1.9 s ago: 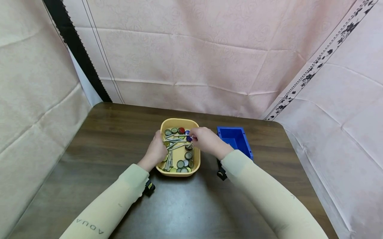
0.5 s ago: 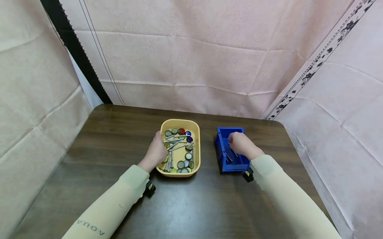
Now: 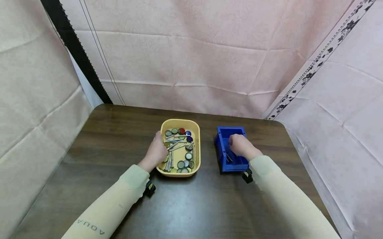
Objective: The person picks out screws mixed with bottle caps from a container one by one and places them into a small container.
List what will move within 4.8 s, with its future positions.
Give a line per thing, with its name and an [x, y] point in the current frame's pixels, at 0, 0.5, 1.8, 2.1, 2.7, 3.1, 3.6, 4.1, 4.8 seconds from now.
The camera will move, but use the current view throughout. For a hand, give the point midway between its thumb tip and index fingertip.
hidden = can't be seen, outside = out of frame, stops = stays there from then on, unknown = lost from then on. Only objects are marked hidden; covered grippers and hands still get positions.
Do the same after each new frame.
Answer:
right hand: [229, 146] [227, 142] [183, 142] [178, 148] [175, 146] [174, 145] stops

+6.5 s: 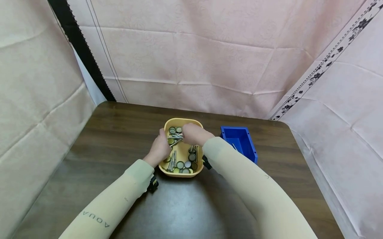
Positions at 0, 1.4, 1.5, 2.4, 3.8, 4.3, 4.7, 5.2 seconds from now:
silver screw: [181, 137] [213, 129] [216, 129] [231, 141] [233, 147] [233, 152] stops
right hand: [185, 139] [214, 133] [217, 133] [233, 145] [235, 151] [234, 145] [225, 135] [197, 133]

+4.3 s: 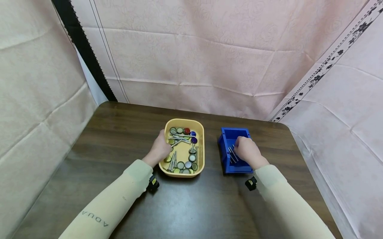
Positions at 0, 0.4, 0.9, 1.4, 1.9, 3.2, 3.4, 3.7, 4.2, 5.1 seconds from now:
right hand: [235, 146] [226, 136] [198, 133] [188, 139] [186, 141] [186, 141] [186, 141] [187, 142] [186, 141] [190, 142]

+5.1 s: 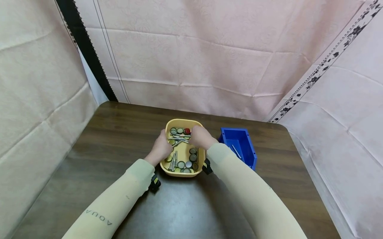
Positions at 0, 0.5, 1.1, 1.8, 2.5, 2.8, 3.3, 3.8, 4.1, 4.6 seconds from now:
silver screw: [189, 137] [195, 134] [214, 133] [234, 141] [233, 148] [233, 149] [233, 148] [234, 151] stops
right hand: [191, 142] [195, 135] [213, 134] [234, 140] [233, 148] [233, 149] [233, 148] [231, 144] [226, 136] [195, 137]

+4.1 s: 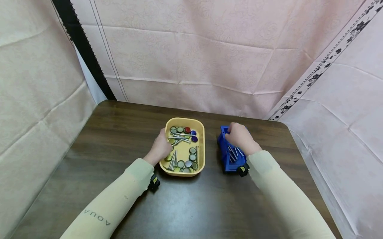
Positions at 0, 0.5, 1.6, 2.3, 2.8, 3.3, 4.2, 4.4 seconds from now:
right hand: [225, 134] [195, 136] [188, 144] stops

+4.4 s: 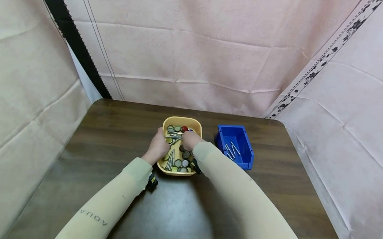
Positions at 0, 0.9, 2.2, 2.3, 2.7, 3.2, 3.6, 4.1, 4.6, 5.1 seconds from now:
silver screw: [183, 140] [190, 131] [231, 141] [230, 142] [231, 145] [229, 151] [229, 151] hidden hidden hidden
right hand: [185, 144] [190, 132] [230, 140] [229, 141] [230, 144] [230, 140] [219, 122] [188, 119] [176, 129] [178, 134]

